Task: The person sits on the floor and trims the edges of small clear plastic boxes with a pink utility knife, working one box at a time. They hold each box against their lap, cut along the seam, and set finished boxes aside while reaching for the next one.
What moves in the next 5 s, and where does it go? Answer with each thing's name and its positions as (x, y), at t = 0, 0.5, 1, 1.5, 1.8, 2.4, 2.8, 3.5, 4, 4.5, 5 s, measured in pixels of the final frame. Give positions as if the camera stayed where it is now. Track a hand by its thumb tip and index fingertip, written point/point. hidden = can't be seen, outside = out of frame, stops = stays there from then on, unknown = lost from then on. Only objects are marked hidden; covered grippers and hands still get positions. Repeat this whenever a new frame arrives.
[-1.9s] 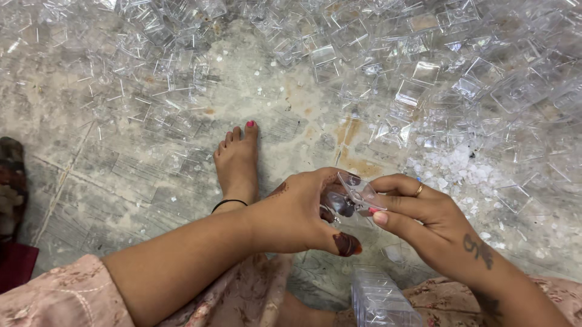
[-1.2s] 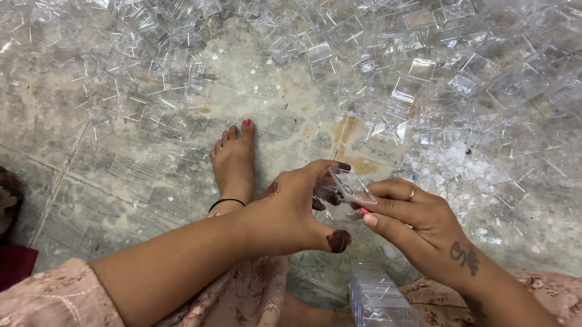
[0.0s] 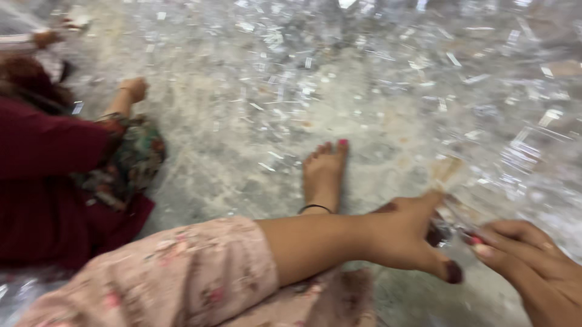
pink utility knife: (476, 241) (540, 237) (526, 261) (497, 268) (483, 267) (485, 270) (497, 284) (503, 294) (492, 297) (494, 287) (504, 276)
small clear plastic box: (455, 218) (452, 215) (468, 229) (433, 237) (423, 238) (434, 239) (456, 248) (463, 258) (456, 254) (461, 244) (477, 237)
black knife end cap: hidden hidden hidden hidden hidden hidden (461, 317) outside outside hidden hidden
steel knife blade: hidden hidden hidden hidden hidden (507, 247) (522, 250) (555, 258) (546, 260) (549, 255) (551, 251)
left hand: (456, 281)/(443, 214) (461, 205)/(440, 207) (452, 202)/(462, 200) (416, 202)/(429, 205) (405, 199)/(415, 205) (411, 212)/(413, 194) (411, 214)/(438, 196) (419, 222)/(426, 209) (424, 222)/(421, 209) (441, 208)/(449, 193) (457, 210)/(460, 198)
right hand: (484, 251)/(476, 236) (497, 245)/(493, 210) (473, 258)/(484, 210) (448, 270)/(450, 218) (432, 266)/(437, 215) (452, 266)/(434, 217) (497, 277)/(441, 224) (509, 284)/(438, 229) (499, 279)/(432, 225) (488, 277)/(460, 219) (490, 269)/(471, 215)

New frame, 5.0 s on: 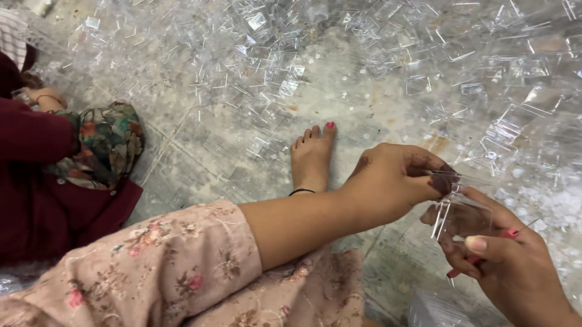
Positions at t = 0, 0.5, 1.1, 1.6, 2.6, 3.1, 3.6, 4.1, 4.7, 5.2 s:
pink utility knife: (486, 250) (485, 246) (473, 240) (446, 199) (407, 181) (398, 181) (399, 177) (386, 180) (380, 193) (373, 199)
small clear plastic box: (462, 213) (464, 213) (443, 202) (427, 194) stops
black knife end cap: hidden hidden (455, 284) hidden hidden hidden hidden hidden (411, 248) (409, 257)
steel knife blade: (530, 223) (527, 217) (497, 188) (430, 162) hidden hidden hidden hidden hidden hidden
left hand: (443, 188)/(446, 176) (459, 185)/(449, 180) (398, 176)/(392, 168) (396, 218)/(414, 188) (371, 179)/(398, 156) (371, 185)/(395, 162) (366, 180)/(399, 154) (360, 167)/(378, 152) (360, 169)/(370, 169) (342, 178)/(356, 174)
right hand: (473, 244)/(456, 193) (475, 240)/(456, 191) (463, 220)/(461, 194) (459, 212)/(436, 210) (449, 233)/(418, 203) (436, 229)/(408, 212) (435, 225)/(412, 211) (423, 226)/(401, 200) (393, 249)/(411, 231) (390, 253)/(392, 239)

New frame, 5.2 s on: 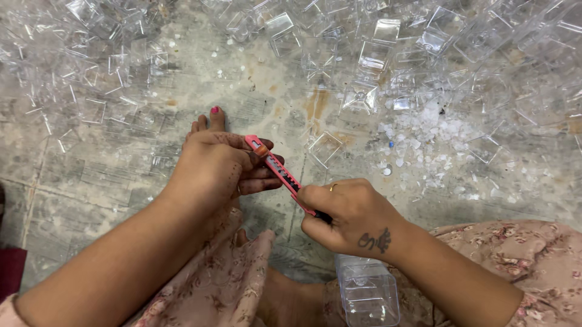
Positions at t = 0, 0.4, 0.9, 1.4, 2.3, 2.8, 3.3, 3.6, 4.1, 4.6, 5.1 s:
pink utility knife: (280, 173) (190, 127) (259, 171) (321, 151) (385, 149) (368, 160) (340, 172) (335, 173) (283, 257) (267, 271) (261, 297)
black knife end cap: (322, 216) hidden hidden hidden (339, 190) stops
steel knife blade: hidden hidden hidden hidden (93, 247) (93, 247) (251, 136) (272, 150) (264, 157) stops
steel knife blade: hidden hidden hidden hidden hidden hidden hidden hidden hidden (275, 271) (271, 298)
black blade slider: hidden hidden hidden hidden hidden hidden hidden hidden hidden (286, 273) (295, 302)
left hand: (246, 162)/(259, 152) (193, 128)/(201, 113) (233, 160)/(243, 148) (202, 167)/(187, 140) (125, 233)/(138, 230) (113, 258)/(124, 256) (230, 135)/(237, 132) (266, 157)/(260, 136) (248, 245)/(244, 239) (245, 273)/(237, 280) (222, 294)/(226, 295)
right hand: (309, 218)/(306, 205) (318, 246)/(330, 243) (319, 193)/(319, 187) (342, 164)/(330, 152) (391, 184)/(375, 164) (376, 188)/(365, 151) (352, 194)/(342, 161) (349, 192)/(336, 165) (304, 263)/(275, 242) (297, 277)/(264, 265) (312, 309)/(270, 280)

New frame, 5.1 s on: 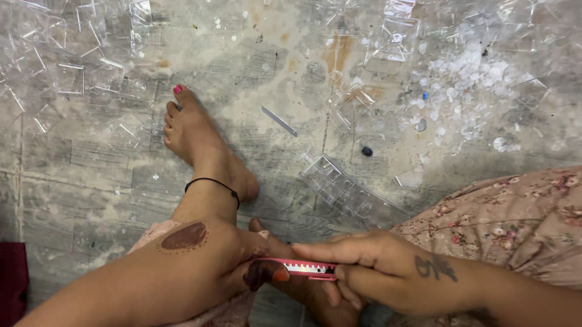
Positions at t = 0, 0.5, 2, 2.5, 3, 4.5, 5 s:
pink utility knife: (293, 268) (289, 256) hidden hidden hidden (241, 119) (221, 114)
steel knife blade: (279, 121) (279, 121) hidden hidden hidden (273, 125) (259, 174)
steel knife blade: (303, 269) (324, 255) hidden hidden hidden hidden hidden
black blade slider: (329, 270) (347, 252) hidden hidden hidden hidden hidden
left hand: (252, 269)/(255, 269) (241, 265)/(253, 257) unknown
right hand: (348, 275)/(300, 251) (358, 257)/(323, 245) outside outside outside (301, 132)/(308, 125) (326, 144)/(333, 142)

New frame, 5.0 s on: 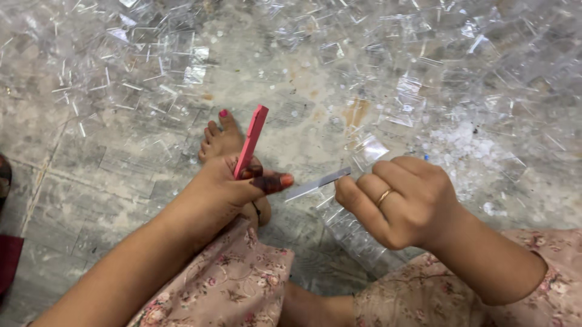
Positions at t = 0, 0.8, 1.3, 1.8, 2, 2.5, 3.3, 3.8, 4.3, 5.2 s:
pink utility knife: (250, 145) (292, 171) (318, 188) (320, 216) (321, 217) (321, 224) (329, 243) (308, 244) (300, 238) (298, 238)
steel knife blade: (318, 183) (337, 227) (386, 182) (409, 221) (405, 226) (384, 232) (358, 245) (337, 245) (329, 237) hidden
black blade slider: hidden hidden hidden hidden hidden hidden (433, 229) (369, 222) (343, 241) (332, 245)
left hand: (269, 191)/(280, 182) (295, 228)/(292, 217) (311, 229)/(284, 199) (308, 238)/(272, 208) (317, 241)/(270, 212) (311, 242)/(275, 213) (329, 252)/(330, 237) (308, 250)/(313, 239) (304, 244)/(311, 234) (281, 243)/(304, 228)
right hand: (343, 182)/(350, 181) (365, 216)/(357, 218) (420, 195)/(419, 199) (471, 225)/(459, 210) (470, 230)/(456, 217) (441, 233)/(432, 220) (385, 241)/(372, 218) (384, 234)/(357, 203) (373, 239)/(350, 237) (360, 240)/(345, 248)

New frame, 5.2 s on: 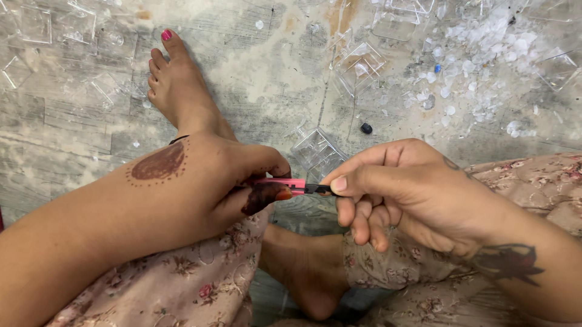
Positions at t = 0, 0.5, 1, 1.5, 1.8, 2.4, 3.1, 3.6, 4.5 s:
pink utility knife: (275, 186) (276, 189) (275, 196) (258, 178) (273, 172) (271, 177) (265, 146) (275, 178) (290, 186)
black knife end cap: (366, 129) (366, 129) (366, 129) (366, 129) (366, 129) (366, 129) (366, 129) (357, 131) (337, 171)
black blade slider: (317, 189) (313, 192) (299, 198) (303, 188) (322, 177) (316, 177) hidden hidden hidden
left hand: (256, 193)/(281, 173) (257, 203)/(282, 188) (258, 202)/(276, 196) (235, 188)/(253, 120) (226, 193)/(230, 154) (240, 192)/(230, 175) (230, 167)/(257, 145) (241, 196)/(289, 160) (244, 200)/(297, 180)
right hand: (350, 181)/(332, 191) (334, 199)/(311, 193) (324, 201)/(310, 188) (323, 193)/(305, 179) (345, 179)/(327, 167) (341, 176)/(330, 166) (384, 104)/(386, 103) (359, 140)/(347, 129) (350, 175)/(335, 159)

